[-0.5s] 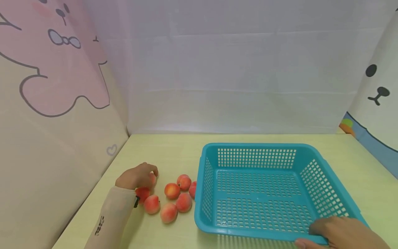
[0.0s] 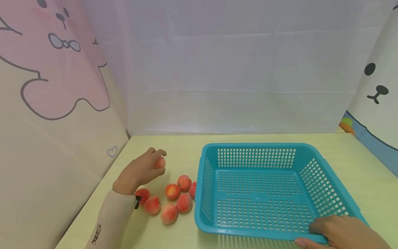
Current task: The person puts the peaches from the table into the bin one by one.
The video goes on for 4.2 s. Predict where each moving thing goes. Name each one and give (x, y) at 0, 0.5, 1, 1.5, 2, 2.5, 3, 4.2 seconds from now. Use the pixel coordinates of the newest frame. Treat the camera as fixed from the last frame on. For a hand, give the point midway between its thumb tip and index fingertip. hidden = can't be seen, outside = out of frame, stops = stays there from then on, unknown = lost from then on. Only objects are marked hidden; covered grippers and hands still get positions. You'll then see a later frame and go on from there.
pale pink peach: (159, 163) (196, 147) (236, 148) (250, 155) hidden hidden hidden (222, 177)
left hand: (163, 163) (201, 149) (239, 150) (251, 157) (244, 171) (237, 177) (234, 184) (169, 146)

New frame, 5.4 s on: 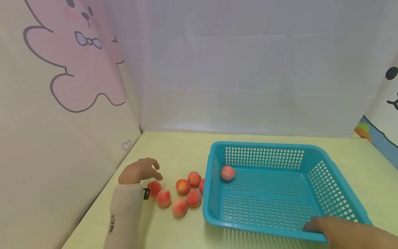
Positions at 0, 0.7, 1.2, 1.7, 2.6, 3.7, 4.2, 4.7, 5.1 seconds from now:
red-yellow peach: (154, 189) (156, 180) (173, 149) (231, 111) (292, 118) (300, 169) (295, 178) (290, 176) (286, 175)
left hand: (159, 175) (160, 178) (180, 150) (237, 112) (295, 123) (302, 175) (297, 180) (300, 181) (304, 163)

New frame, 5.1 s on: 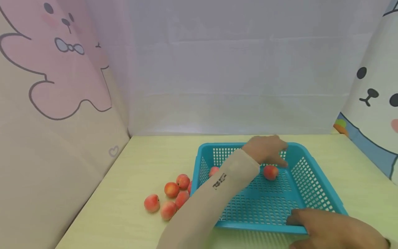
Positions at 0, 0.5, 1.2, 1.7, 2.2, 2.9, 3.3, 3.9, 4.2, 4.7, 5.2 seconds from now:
pink-red peach: (183, 181) (183, 181) (183, 181) (183, 181) (183, 181) (184, 182) (179, 173) (173, 164) (172, 159) (172, 156) (176, 159)
left hand: (286, 160) (229, 131) (169, 164) (179, 173) (186, 180) (189, 185) (181, 176) (178, 163) (180, 160) (178, 155) (184, 160)

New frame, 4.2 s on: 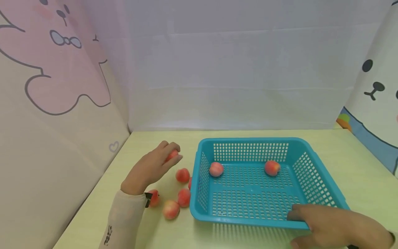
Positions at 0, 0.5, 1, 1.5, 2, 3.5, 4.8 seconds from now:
pink-red peach: (172, 156) (172, 152) (177, 155) (189, 147) (232, 130) hidden (261, 171)
left hand: (180, 157) (179, 151) (184, 156) (194, 147) (233, 131) (270, 161) (263, 171)

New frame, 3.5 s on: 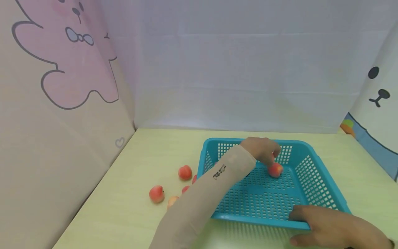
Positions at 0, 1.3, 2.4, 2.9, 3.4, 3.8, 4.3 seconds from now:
left hand: (273, 162) (266, 172) (256, 141) (186, 142) (160, 139) (162, 156) (162, 185)

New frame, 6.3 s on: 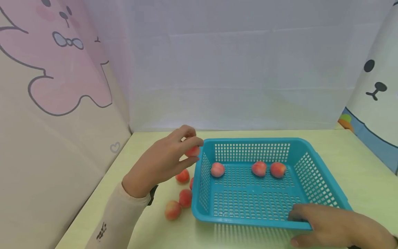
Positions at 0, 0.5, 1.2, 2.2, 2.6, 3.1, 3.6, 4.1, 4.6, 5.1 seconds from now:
pink-red peach: (192, 150) (224, 132) (253, 129) (252, 145) (249, 155) hidden hidden hidden hidden hidden
left hand: (199, 155) (231, 136) (255, 132) (251, 145) (248, 155) (248, 163) (250, 167) (250, 166) (245, 170) (248, 168)

